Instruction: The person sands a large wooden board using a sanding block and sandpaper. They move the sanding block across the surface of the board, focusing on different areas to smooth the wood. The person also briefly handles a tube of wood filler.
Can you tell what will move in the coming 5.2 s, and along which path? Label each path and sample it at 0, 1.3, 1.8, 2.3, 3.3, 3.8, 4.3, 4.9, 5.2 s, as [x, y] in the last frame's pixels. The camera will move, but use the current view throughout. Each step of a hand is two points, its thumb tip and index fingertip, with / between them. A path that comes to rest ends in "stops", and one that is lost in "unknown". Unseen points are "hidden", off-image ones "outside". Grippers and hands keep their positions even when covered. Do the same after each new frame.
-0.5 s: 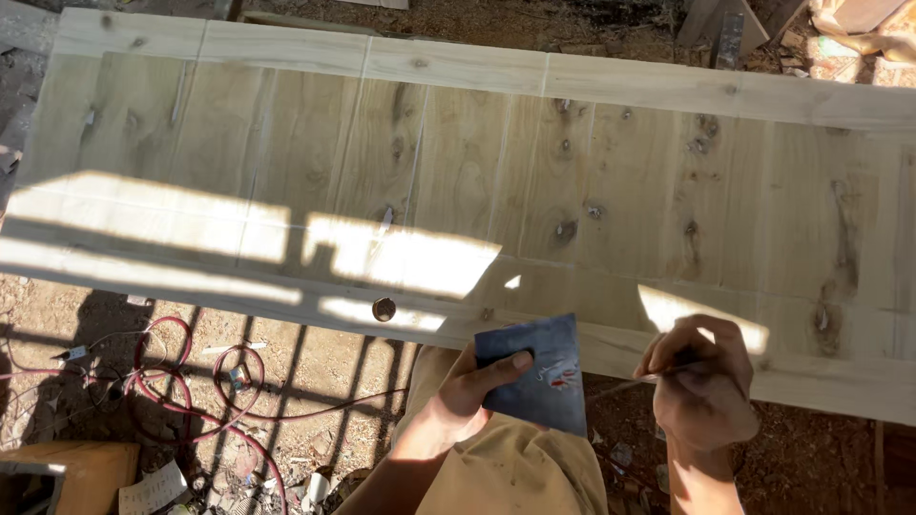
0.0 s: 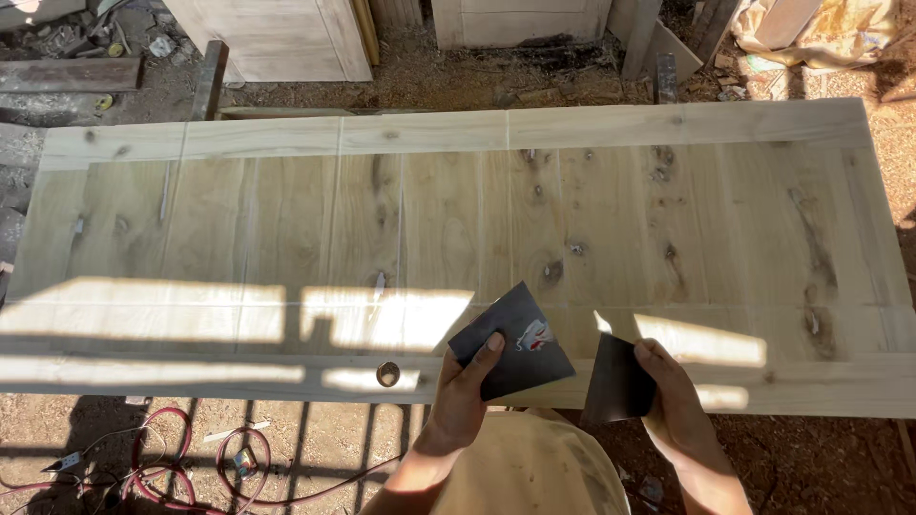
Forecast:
dark square metal scraper: [512, 343] [514, 382] [525, 398] [529, 389] [517, 387] [503, 356] [523, 363] [511, 370] [518, 381]
dark square metal scraper: [618, 382] [592, 372] [589, 391] [595, 411] [582, 383] [587, 371] [584, 398] [578, 371] [581, 382]
left hand: [495, 334]/[509, 318] [509, 358]/[521, 353] [513, 386]/[534, 371] [524, 391]/[522, 349] [512, 370]/[528, 368] [490, 354]/[505, 332] [530, 368]/[538, 327] [507, 356]/[516, 362] [516, 366]/[529, 361]
right hand: [651, 344]/[622, 351] [587, 407]/[555, 380] [590, 426]/[561, 411] [612, 402]/[598, 364] [570, 432]/[550, 403] [595, 406]/[573, 373] [582, 403]/[565, 366] [580, 410]/[552, 388] [577, 419]/[553, 398]

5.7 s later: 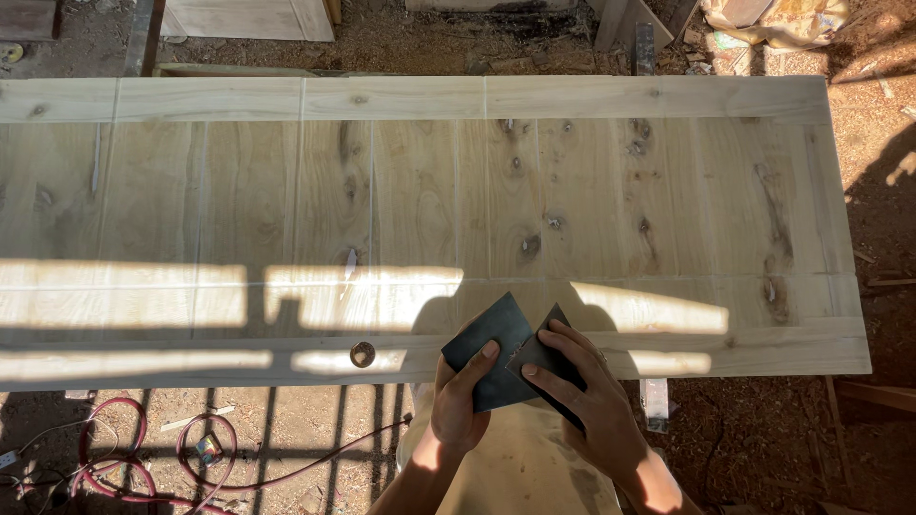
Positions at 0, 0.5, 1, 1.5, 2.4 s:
dark square metal scraper: [491, 353] [479, 371] [557, 386] [488, 314] [457, 351]
dark square metal scraper: [552, 360] [560, 358] [560, 360] [560, 363] [523, 356]
left hand: [488, 346]/[499, 319] [467, 358]/[478, 335] [548, 364]/[558, 353] [479, 311]/[494, 297] [451, 340]/[466, 349]
right hand: [561, 389]/[525, 368] [585, 386]/[541, 367] [616, 329]/[560, 334] [583, 351]/[577, 332] [529, 398]/[502, 375]

